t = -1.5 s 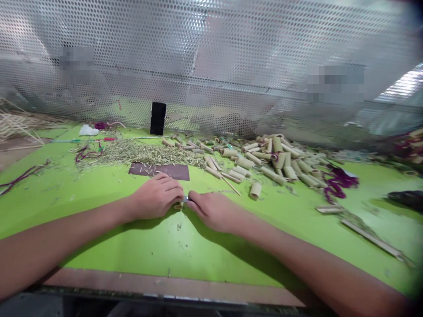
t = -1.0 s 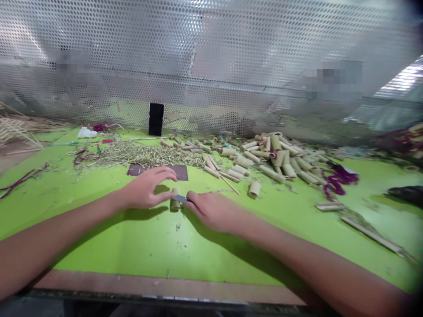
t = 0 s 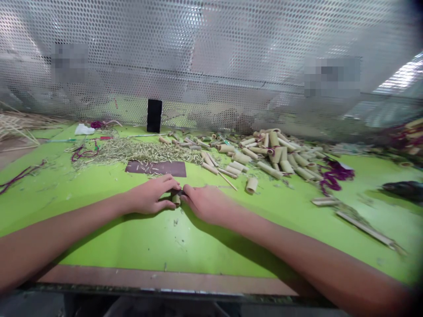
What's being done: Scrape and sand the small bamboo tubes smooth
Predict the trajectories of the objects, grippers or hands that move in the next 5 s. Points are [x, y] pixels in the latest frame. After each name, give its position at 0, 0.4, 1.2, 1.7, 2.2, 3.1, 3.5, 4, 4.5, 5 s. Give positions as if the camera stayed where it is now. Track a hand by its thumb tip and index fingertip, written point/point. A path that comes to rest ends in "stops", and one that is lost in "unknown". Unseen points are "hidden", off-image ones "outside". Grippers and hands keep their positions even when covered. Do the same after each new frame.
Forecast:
left hand: [175, 206]/[180, 193] [174, 205]/[182, 197] [176, 198]/[178, 198] [172, 188]/[175, 191] [159, 170]/[163, 168] [178, 207]/[179, 189] [176, 207]/[181, 191] [175, 209]/[181, 187] [171, 192]/[175, 194] [173, 193]/[174, 194]
right hand: [183, 196]/[187, 197] [184, 200]/[190, 203] [184, 200]/[190, 203] [185, 199]/[190, 203] [184, 199]/[189, 203] [182, 193]/[187, 194] [183, 195]/[188, 197] [186, 200]/[191, 205] stops

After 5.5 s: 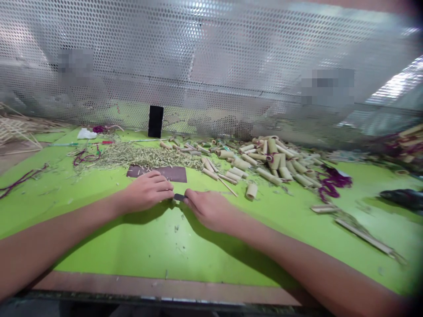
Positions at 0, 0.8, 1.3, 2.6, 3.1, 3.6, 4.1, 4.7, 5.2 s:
left hand: [170, 193]/[173, 197] [171, 198]/[176, 202] [169, 196]/[176, 200] [173, 217]/[179, 193] [178, 213]/[181, 193] [174, 209]/[177, 197] [176, 211]/[178, 194] [178, 209]/[181, 199] [177, 209]/[182, 199]
right hand: [184, 199]/[190, 205] [185, 200]/[191, 204] [185, 199]/[190, 202] [184, 200]/[189, 203] [181, 199]/[184, 200] [178, 200]/[182, 201] [183, 201]/[187, 205] [182, 200]/[185, 201] [184, 203]/[191, 208]

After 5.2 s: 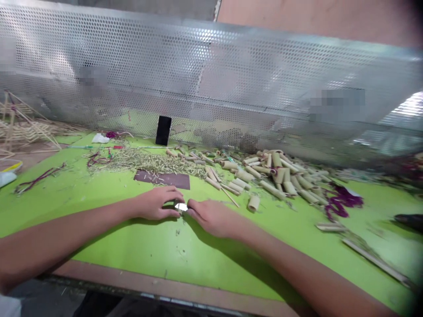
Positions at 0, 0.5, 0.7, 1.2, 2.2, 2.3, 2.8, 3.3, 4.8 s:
left hand: [179, 216]/[185, 205] [181, 215]/[182, 206] [179, 214]/[181, 206] [179, 214]/[180, 209] [180, 208]/[177, 209] [180, 207]/[176, 208] [180, 205]/[177, 207] [182, 202]/[179, 203] [180, 203]/[179, 203]

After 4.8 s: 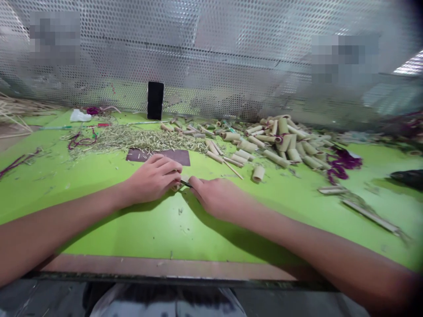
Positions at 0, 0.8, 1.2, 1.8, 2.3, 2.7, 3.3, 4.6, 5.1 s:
left hand: [181, 181]/[179, 181] [170, 170]/[170, 163] [173, 189]/[181, 163] [180, 195]/[183, 177] [185, 196]/[183, 181] [183, 195]/[184, 181] [185, 200]/[184, 181] [181, 192]/[181, 184] [183, 190]/[182, 186]
right hand: [193, 190]/[196, 190] [189, 187]/[192, 188] [188, 186]/[191, 187] [185, 184]/[185, 181] [189, 185]/[190, 184] [190, 185]/[193, 186] [190, 188]/[193, 189] [188, 191]/[192, 194] [191, 190]/[194, 193]

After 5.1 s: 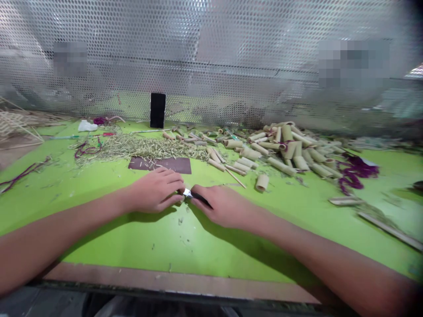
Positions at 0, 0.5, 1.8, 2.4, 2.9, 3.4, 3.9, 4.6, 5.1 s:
left hand: [184, 198]/[183, 194] [186, 191]/[184, 191] [183, 202]/[188, 181] [185, 203]/[187, 189] [183, 206]/[188, 189] [183, 193]/[182, 192] [184, 192]/[182, 191] [176, 186]/[183, 190] [170, 172]/[165, 171]
right hand: [192, 197]/[195, 201] [194, 199]/[198, 201] [191, 192]/[192, 192] [193, 194]/[196, 195] [193, 198]/[196, 200] stops

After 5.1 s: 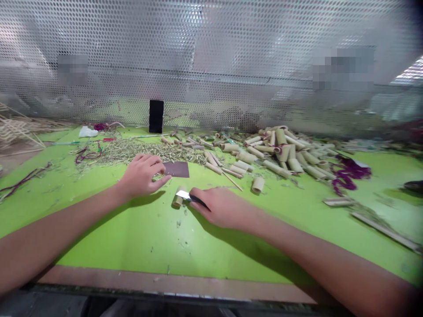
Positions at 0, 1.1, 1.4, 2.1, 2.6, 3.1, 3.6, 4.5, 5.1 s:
left hand: [168, 176]/[164, 175] [184, 210]/[183, 194] [185, 208]/[183, 194] [185, 212]/[189, 194] [184, 208]/[183, 198] [183, 196]/[183, 198] [180, 195]/[183, 197] [165, 177]/[172, 179] [178, 201]/[182, 190]
right hand: [192, 201]/[195, 203] [187, 196]/[190, 197] [188, 197]/[193, 198] [189, 202]/[194, 205] stops

